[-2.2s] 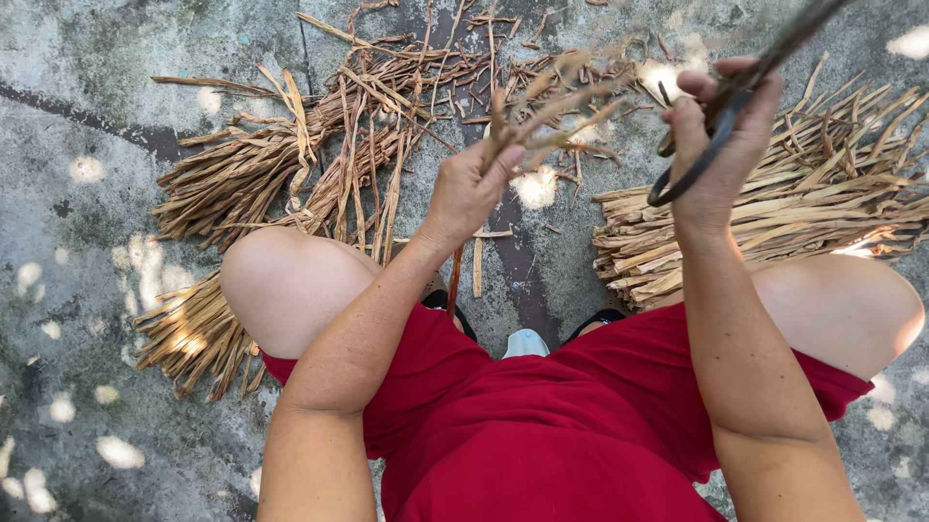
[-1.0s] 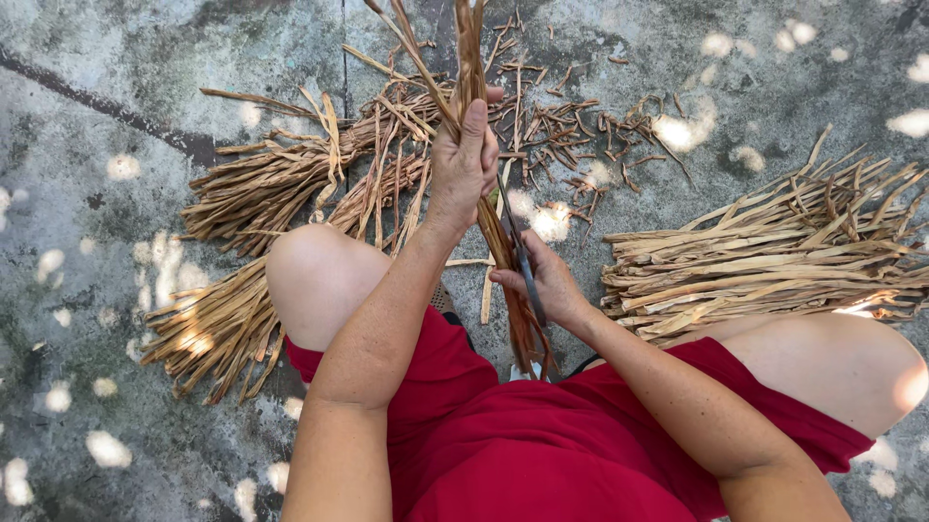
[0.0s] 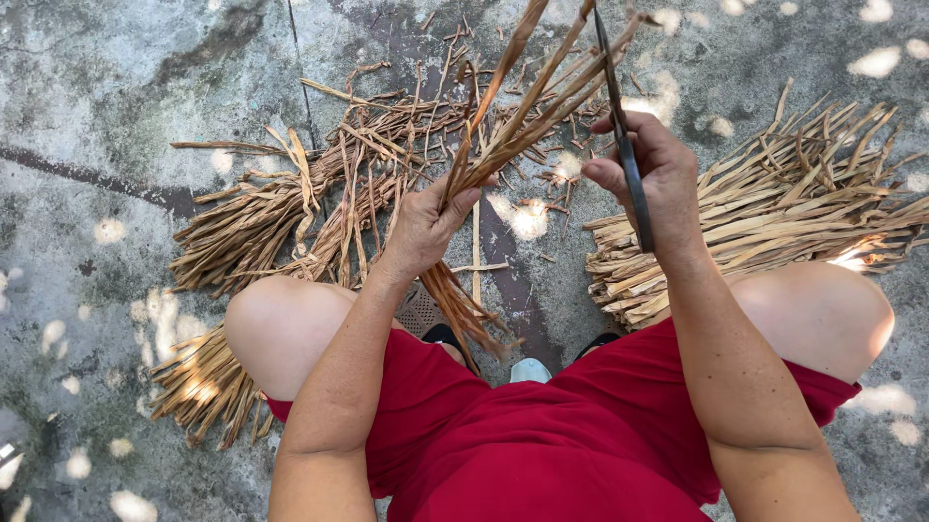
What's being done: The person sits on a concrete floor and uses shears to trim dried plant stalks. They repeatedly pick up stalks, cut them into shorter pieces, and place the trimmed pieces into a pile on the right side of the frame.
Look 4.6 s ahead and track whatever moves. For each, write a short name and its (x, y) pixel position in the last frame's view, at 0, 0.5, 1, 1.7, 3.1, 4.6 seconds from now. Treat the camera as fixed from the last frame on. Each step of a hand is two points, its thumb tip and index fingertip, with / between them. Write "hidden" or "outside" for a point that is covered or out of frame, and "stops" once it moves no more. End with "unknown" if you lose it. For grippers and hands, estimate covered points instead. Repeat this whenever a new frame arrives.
black metal shears: (621, 133) (612, 145) (632, 140) (616, 145) (573, 185) (502, 239)
small bunch of dried stalks: (457, 181) (447, 181) (443, 183) (451, 189) (473, 195) (452, 217)
left hand: (475, 193)/(487, 177) (461, 190)/(480, 178) (457, 188)/(478, 181) (468, 197)/(486, 192) (489, 205)/(488, 195) (455, 157)/(473, 170)
right hand: (582, 166)/(599, 126) (587, 170)/(592, 147) (599, 159)/(599, 147) (588, 167)/(594, 154) (547, 223)/(574, 184) (480, 293)/(489, 221)

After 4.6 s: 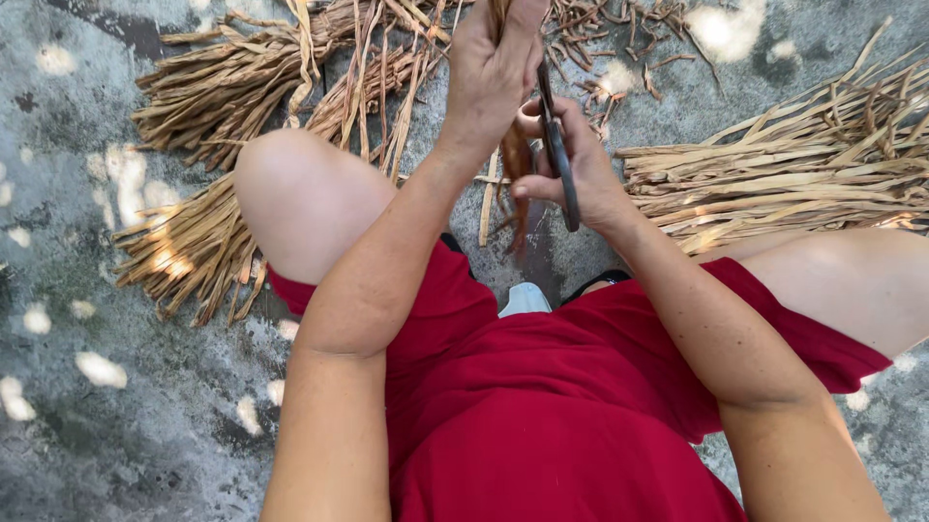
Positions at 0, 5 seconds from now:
thicker bunch of dried stalks with curled tips: (380, 87) outside
left hand: (534, 1)/(547, 28) outside

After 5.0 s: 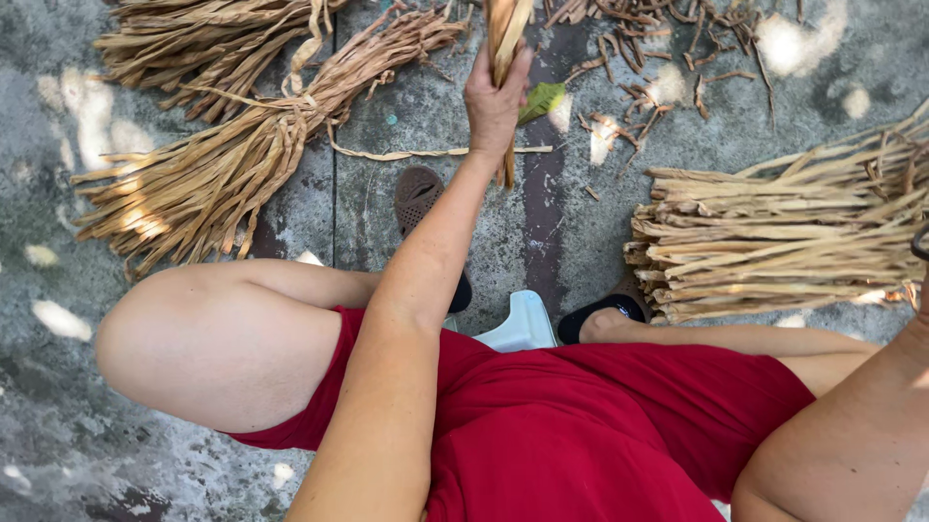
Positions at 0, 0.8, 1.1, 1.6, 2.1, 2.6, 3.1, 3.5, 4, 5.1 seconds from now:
black metal shears: hidden outside (910, 236) (803, 259) (775, 267) (708, 255) (641, 327) (604, 323) (890, 259) outside
thicker bunch of dried stalks with curled tips: (504, 51) (508, 116) (568, 110) (620, 180) (644, 177) (674, 188) (611, 153) (614, 185) (695, 218) (665, 138)
left hand: (534, 51)/(528, 42) (534, 147)/(528, 144) (609, 87)/(614, 94) (685, 196)/(686, 184) (698, 204)/(712, 205) (708, 242)/(727, 235) outside outside/(751, 9) (790, 228)/(763, 252) (729, 157)/(733, 158)

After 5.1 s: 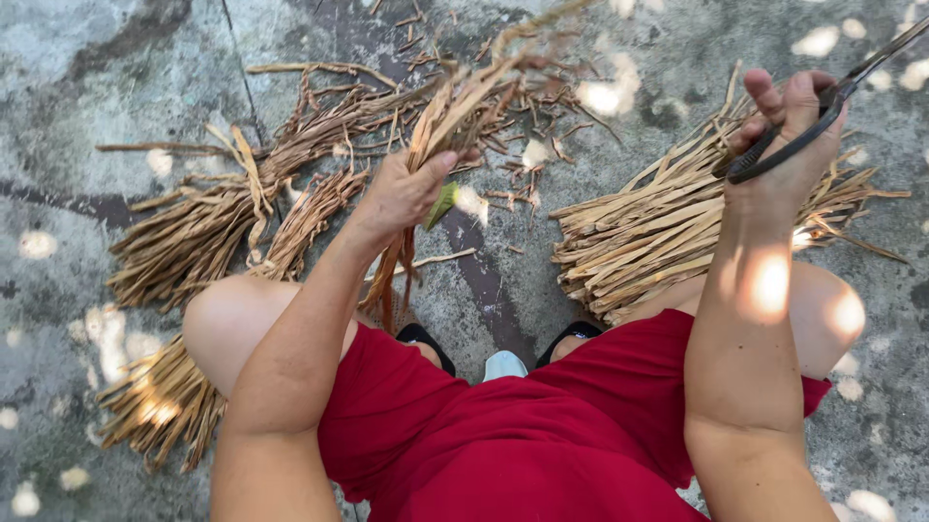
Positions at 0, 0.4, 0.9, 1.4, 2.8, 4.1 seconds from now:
black metal shears: (830, 99) (565, 162) (744, 138) (783, 132) (541, 214) (528, 205)
thicker bunch of dried stalks with curled tips: (424, 160) (513, 216) (475, 222) (411, 175) (405, 174) (413, 179)
left hand: (457, 154)/(478, 156) (545, 221)/(536, 254) (482, 244)/(474, 272) (438, 163)/(461, 167) (442, 160)/(448, 161) (448, 189)/(458, 179)
right hand: (805, 76)/(812, 77) (537, 188)/(546, 162) (760, 91)/(746, 97) (790, 110)/(781, 100) (528, 252)/(522, 208) (504, 243)/(523, 189)

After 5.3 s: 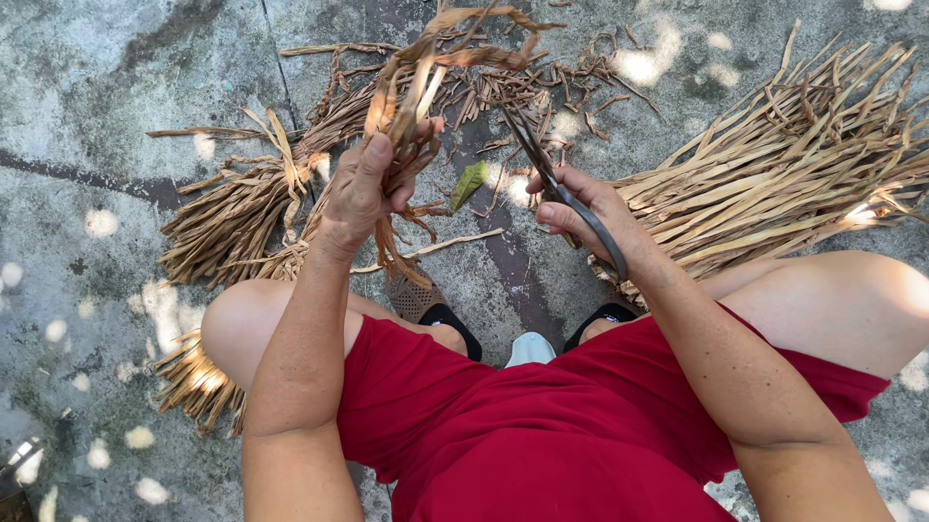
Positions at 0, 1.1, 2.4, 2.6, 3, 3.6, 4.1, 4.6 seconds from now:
black metal shears: (552, 181) (600, 154) (516, 205) (527, 168) (560, 143) (525, 187) (531, 186) (566, 153)
thicker bunch of dried stalks with curled tips: (399, 145) (417, 159) (351, 156) (361, 164) (368, 166) (395, 169) (407, 168) (397, 163)
left hand: (381, 137)/(426, 128) (408, 156)/(449, 161) (315, 139)/(390, 170) (331, 155)/(401, 183) (348, 158)/(398, 171) (387, 162)/(426, 185) (402, 161)/(416, 203) (395, 159)/(422, 183)
right hand: (538, 208)/(532, 189) (566, 175)/(574, 154) (523, 206)/(494, 219) (532, 172)/(505, 185) (543, 150)/(538, 156) (504, 226)/(511, 194) (509, 223)/(519, 192) (540, 181)/(543, 160)

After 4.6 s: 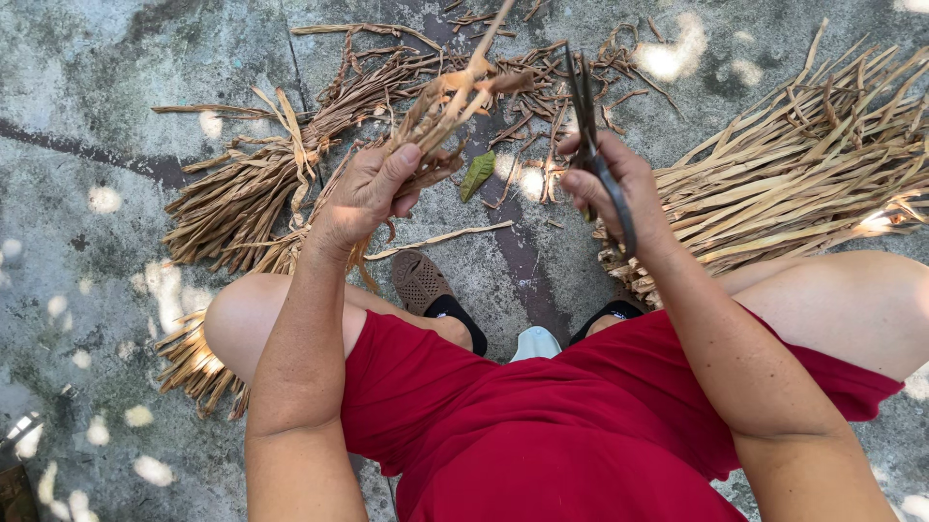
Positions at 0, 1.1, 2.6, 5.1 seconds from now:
black metal shears: (589, 148) (542, 192) hidden outside
thicker bunch of dried stalks with curled tips: (414, 152) (423, 161) (813, 141) hidden
left hand: (413, 148)/(438, 173) (376, 79)/(435, 100) (831, 166)/(814, 139) unknown
right hand: (561, 177)/(563, 155) (505, 251)/(518, 168) unknown

